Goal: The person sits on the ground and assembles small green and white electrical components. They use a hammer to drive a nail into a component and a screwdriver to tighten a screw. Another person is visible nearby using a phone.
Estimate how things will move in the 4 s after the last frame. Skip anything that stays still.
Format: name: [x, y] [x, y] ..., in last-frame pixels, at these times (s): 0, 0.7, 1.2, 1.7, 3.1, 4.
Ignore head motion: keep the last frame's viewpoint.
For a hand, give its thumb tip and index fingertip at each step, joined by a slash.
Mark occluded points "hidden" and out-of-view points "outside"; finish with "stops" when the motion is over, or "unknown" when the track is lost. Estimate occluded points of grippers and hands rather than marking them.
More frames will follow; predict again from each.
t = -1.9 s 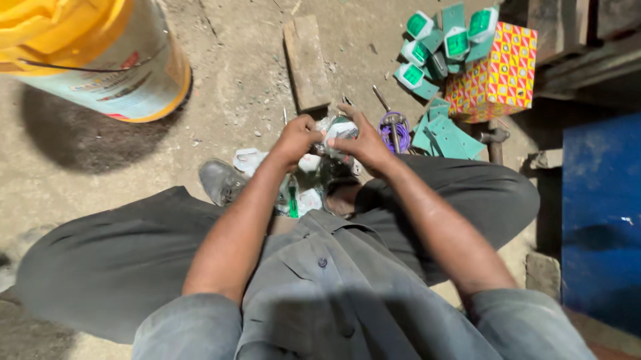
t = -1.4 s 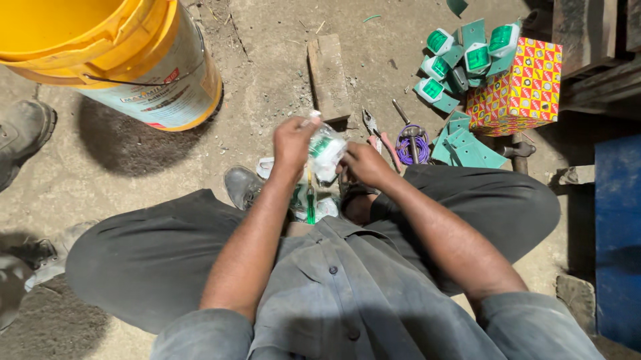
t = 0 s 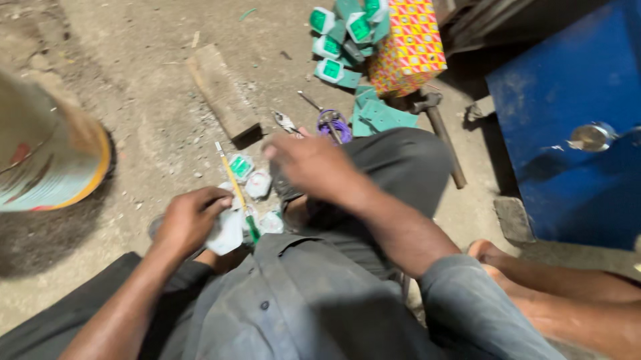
green and white marker light with red wire: [226, 232] [154, 252] [169, 245] [177, 252] hidden [166, 168]
curved green mounting plate: hidden [394, 129] [393, 119] hidden [188, 153] [203, 172]
left hand: [226, 203]/[227, 195] [139, 222]/[134, 220] [154, 215]/[155, 214] [157, 205]/[166, 203] [170, 172]/[168, 165] [82, 202]/[162, 144]
right hand: [277, 153]/[274, 151] [403, 151]/[413, 136] [385, 146]/[398, 137] [391, 83]/[399, 74] [196, 154]/[187, 141] [208, 109]/[210, 113]

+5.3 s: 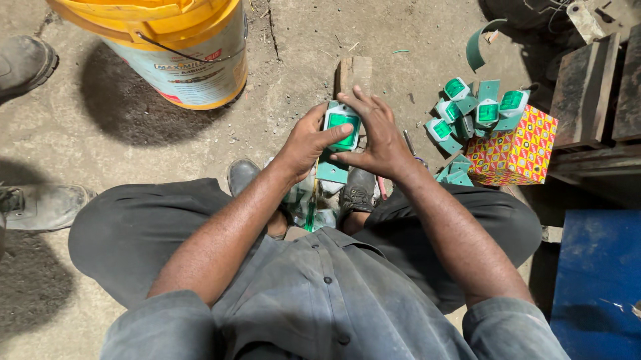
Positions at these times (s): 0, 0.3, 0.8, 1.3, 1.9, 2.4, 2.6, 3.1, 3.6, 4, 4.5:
green and white marker light with red wire: [342, 130] [340, 127] [341, 127] [341, 127] [350, 121] [345, 123] [342, 124] [347, 124] [354, 129] stops
curved green mounting plate: [335, 157] [336, 155] [339, 156] [338, 155] [339, 148] [337, 152] [335, 152] [342, 145] [346, 148] stops
left hand: [348, 126]/[349, 108] [347, 132]/[346, 106] [347, 136]/[340, 98] [347, 130]/[343, 112] [336, 115]/[349, 110] [346, 135]/[340, 105] [346, 137]/[340, 108] [347, 135]/[347, 105] [356, 142]/[353, 107] [361, 143]/[354, 106] [364, 138]/[363, 110]
right hand: [335, 158]/[344, 97] [335, 158]/[342, 99] [336, 156]/[344, 101] [334, 156]/[347, 101] [335, 152]/[353, 94] [341, 154]/[351, 95] [346, 152]/[361, 86] [361, 132]/[353, 112] [381, 105]/[368, 122] stops

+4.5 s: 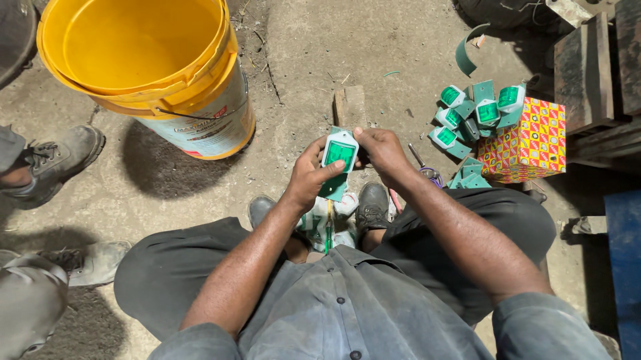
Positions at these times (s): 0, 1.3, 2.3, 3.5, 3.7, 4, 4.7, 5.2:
green and white marker light with red wire: [340, 154] [306, 156] [326, 157] [326, 158] [327, 156] [327, 157] [321, 155] [323, 154]
curved green mounting plate: [337, 173] [304, 178] [319, 172] [319, 175] [320, 173] [321, 174] [316, 173] [317, 171]
small ball-peen hammer: hidden [415, 172] [415, 172] [415, 172] [415, 172] [415, 172] [397, 170] [342, 115]
left hand: [343, 162]/[341, 137] [306, 154]/[308, 145] [327, 160]/[325, 152] [328, 160]/[325, 154] [327, 159]/[324, 153] [328, 159]/[324, 152] [323, 158]/[316, 151] [325, 155]/[316, 147]
right hand: [357, 130]/[352, 148] [454, 113]/[448, 107] [407, 146]/[408, 145] [344, 146]/[345, 141] [383, 168]/[384, 166] [400, 222]/[402, 223] [394, 194]/[394, 193] [355, 144]/[354, 140]

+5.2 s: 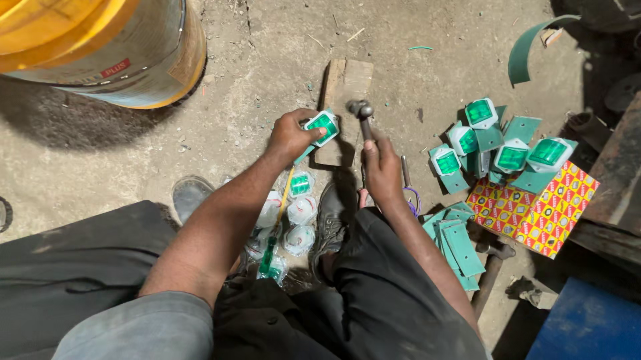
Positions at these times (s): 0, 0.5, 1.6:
small ball-peen hammer: [366, 128] [353, 122] [392, 144]
right hand: [369, 142]/[370, 131] [360, 136]/[364, 123] [384, 159]/[387, 150]

